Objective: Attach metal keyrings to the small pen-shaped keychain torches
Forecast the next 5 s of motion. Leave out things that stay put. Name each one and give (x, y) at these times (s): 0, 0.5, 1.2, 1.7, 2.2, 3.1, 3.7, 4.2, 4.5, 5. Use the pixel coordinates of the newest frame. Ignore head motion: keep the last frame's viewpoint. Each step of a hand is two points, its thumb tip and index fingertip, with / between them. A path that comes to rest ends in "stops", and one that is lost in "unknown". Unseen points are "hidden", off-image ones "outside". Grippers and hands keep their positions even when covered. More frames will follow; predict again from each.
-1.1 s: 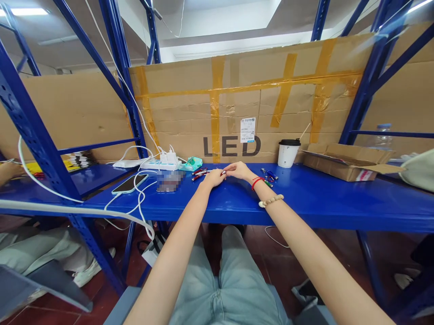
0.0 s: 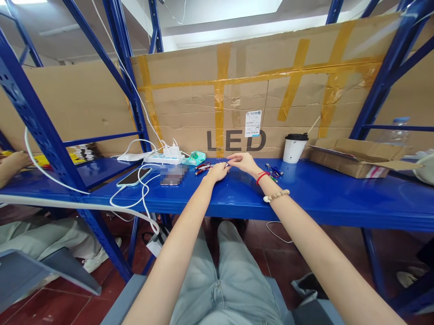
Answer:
small metal keyring: hidden hidden hidden hidden hidden (264, 166) (239, 154) (232, 160) (231, 164) (227, 166)
right hand: (229, 163)/(226, 160) (245, 161)/(246, 158) (245, 167)/(245, 169) (261, 158)/(258, 156) (259, 171)/(258, 170) (266, 168)/(263, 169) (238, 156)/(240, 157) (232, 159)/(232, 160) (229, 164)/(230, 165) (227, 165)/(228, 167)

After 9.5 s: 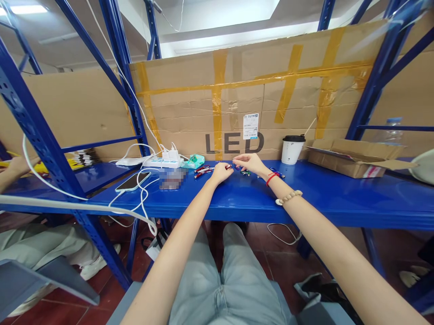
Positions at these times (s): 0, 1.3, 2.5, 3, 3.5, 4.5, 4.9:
right hand: (232, 163)/(232, 162) (228, 168)/(226, 169) (228, 161)/(228, 164) (227, 163)/(229, 166) (227, 157)/(227, 161) (225, 161)/(226, 166) (226, 162)/(228, 166)

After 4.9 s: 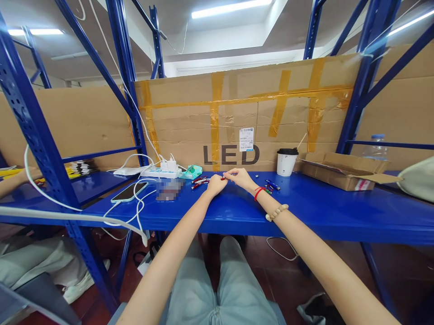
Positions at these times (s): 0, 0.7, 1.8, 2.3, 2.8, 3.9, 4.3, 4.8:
small metal keyring: (224, 175) (224, 172) (220, 175) (225, 177) (231, 177) (231, 175) (232, 177) (232, 180)
left hand: (227, 179)/(225, 186) (228, 176)/(226, 183) (226, 177)/(226, 181) (229, 180)/(230, 184) (230, 179)/(232, 183) (230, 182)/(232, 180) (231, 180)/(234, 181) (232, 183)/(232, 184)
right hand: (222, 174)/(224, 178) (222, 171)/(224, 175) (216, 174)/(222, 180) (222, 177)/(223, 179) (227, 177)/(229, 179) (229, 177)/(229, 177) (230, 180)/(231, 178) (230, 181)/(232, 183)

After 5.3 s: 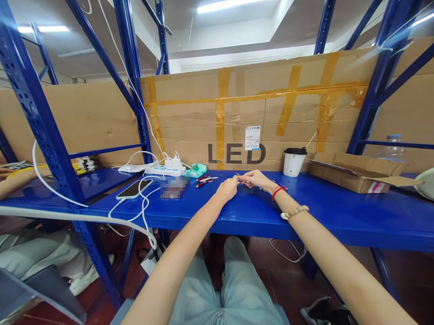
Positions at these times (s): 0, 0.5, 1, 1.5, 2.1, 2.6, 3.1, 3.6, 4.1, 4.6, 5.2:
right hand: (236, 178)/(241, 184) (236, 177)/(239, 182) (235, 177)/(239, 183) (235, 176)/(239, 182) (235, 174)/(238, 180) (236, 174)/(238, 181) (234, 178)/(238, 184) (237, 180)/(239, 184) (236, 188)/(236, 187) (237, 194)/(235, 190) (236, 189)/(237, 187)

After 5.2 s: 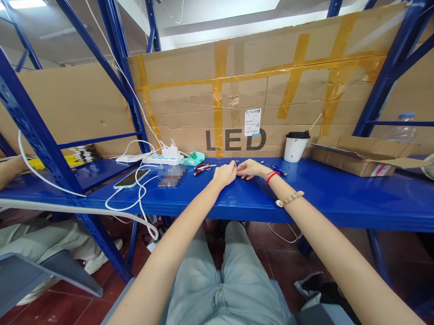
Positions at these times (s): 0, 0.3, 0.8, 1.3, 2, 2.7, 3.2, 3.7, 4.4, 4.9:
small metal keyring: hidden hidden hidden (243, 163) (235, 162) stops
right hand: (234, 176)/(235, 174) (237, 178)/(237, 176) (239, 174)/(240, 172) (242, 165)/(242, 165) (233, 163)/(235, 161) (231, 160)/(229, 161) (233, 160)/(232, 161) stops

